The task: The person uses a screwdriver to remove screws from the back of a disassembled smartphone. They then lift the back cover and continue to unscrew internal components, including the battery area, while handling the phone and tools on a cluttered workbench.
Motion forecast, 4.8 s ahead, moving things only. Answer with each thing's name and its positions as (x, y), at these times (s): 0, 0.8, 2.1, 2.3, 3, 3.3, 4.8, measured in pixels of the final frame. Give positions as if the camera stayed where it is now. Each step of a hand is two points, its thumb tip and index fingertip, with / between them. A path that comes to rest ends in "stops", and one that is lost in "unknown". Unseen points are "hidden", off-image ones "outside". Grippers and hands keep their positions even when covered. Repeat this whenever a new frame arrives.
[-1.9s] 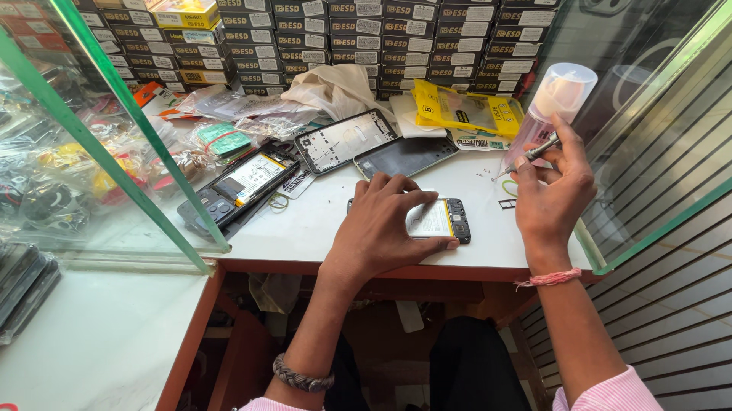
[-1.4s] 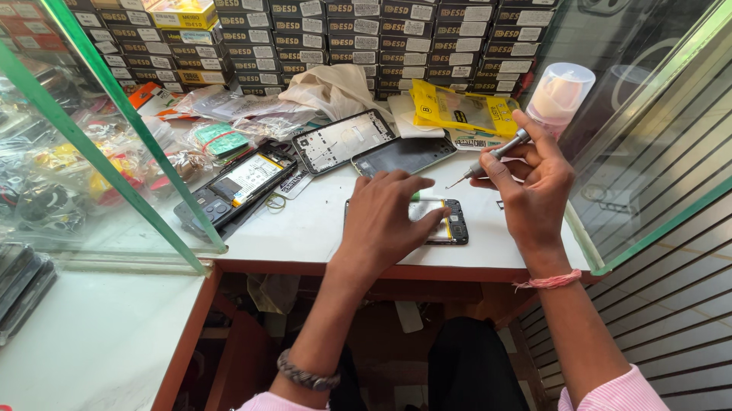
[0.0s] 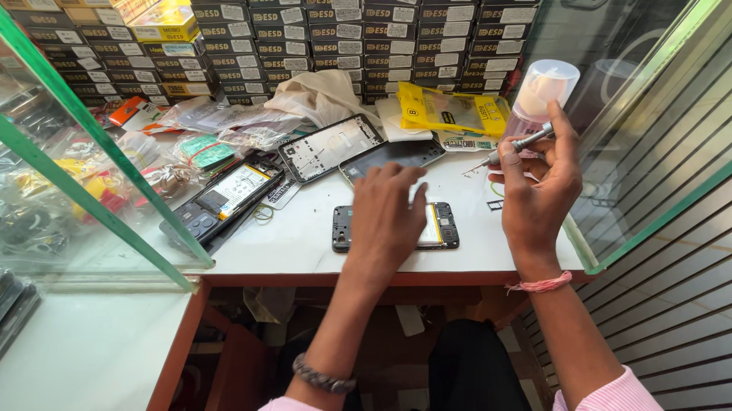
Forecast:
silver precision screwdriver: (515, 147) (479, 157) (463, 161) (460, 165) (459, 167) (463, 164) (384, 195)
opened black smartphone with white battery: (396, 227) (406, 226) (415, 224) stops
left hand: (423, 187)/(422, 172) (380, 255)/(371, 194) (362, 221)/(360, 204) (354, 212)/(352, 196) (363, 223)/(362, 201) (352, 205)/(353, 198) (357, 228)/(364, 211)
right hand: (505, 143)/(550, 100) (474, 164)/(512, 103) (455, 170)/(477, 122) (454, 171)/(473, 122) (456, 170)/(475, 123) (459, 168)/(477, 121) (378, 199)/(392, 149)

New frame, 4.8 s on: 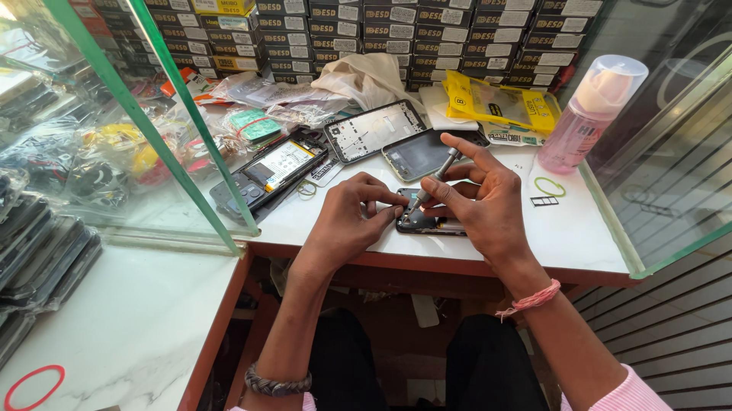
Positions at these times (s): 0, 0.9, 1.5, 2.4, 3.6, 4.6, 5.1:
silver precision screwdriver: (432, 182) (435, 180) (435, 187) (435, 187) (410, 189) (420, 195) (426, 194)
right hand: (427, 185)/(443, 136) (436, 187)/(448, 134) (437, 191)/(445, 138) (436, 191)/(446, 137) (405, 201)/(390, 148) (427, 205)/(421, 141) (410, 201)/(418, 151)

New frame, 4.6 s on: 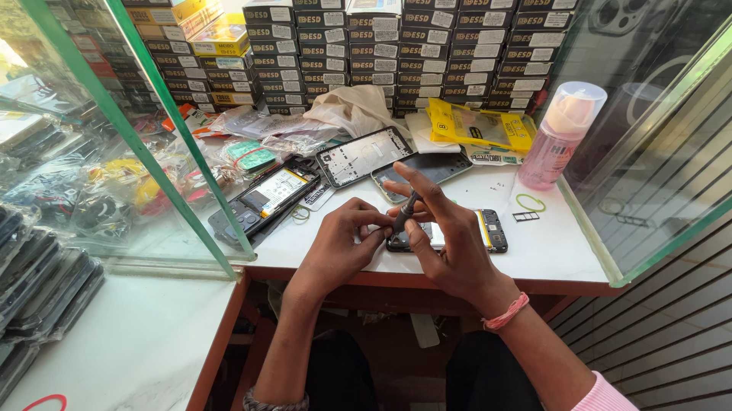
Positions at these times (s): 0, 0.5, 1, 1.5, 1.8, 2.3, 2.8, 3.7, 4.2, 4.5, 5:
right hand: (411, 222)/(401, 164) (396, 220)/(400, 173) (396, 221)/(395, 177) (390, 219)/(392, 172) (409, 224)/(406, 159) (401, 222)/(402, 165) (403, 218)/(400, 169) (411, 226)/(403, 168) (402, 221)/(403, 166) (406, 218)/(400, 164) (408, 219)/(402, 157)

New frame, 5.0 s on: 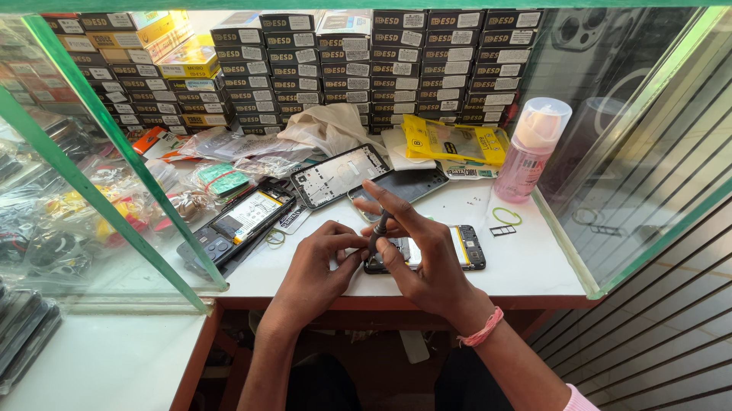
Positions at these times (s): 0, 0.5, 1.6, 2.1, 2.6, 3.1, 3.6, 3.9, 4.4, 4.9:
silver precision screwdriver: (379, 229) (380, 231) (381, 232) (380, 228) (371, 230) (373, 230) (363, 233) (365, 228) (372, 230) (374, 231)
right hand: (381, 242)/(371, 181) (366, 239)/(363, 192) (367, 241)/(364, 196) (359, 237)/(362, 191) (355, 246)/(354, 200) (360, 240)/(353, 203) (353, 250)/(340, 215) (355, 244)/(344, 193) (367, 236)/(356, 187) (378, 238)/(362, 185)

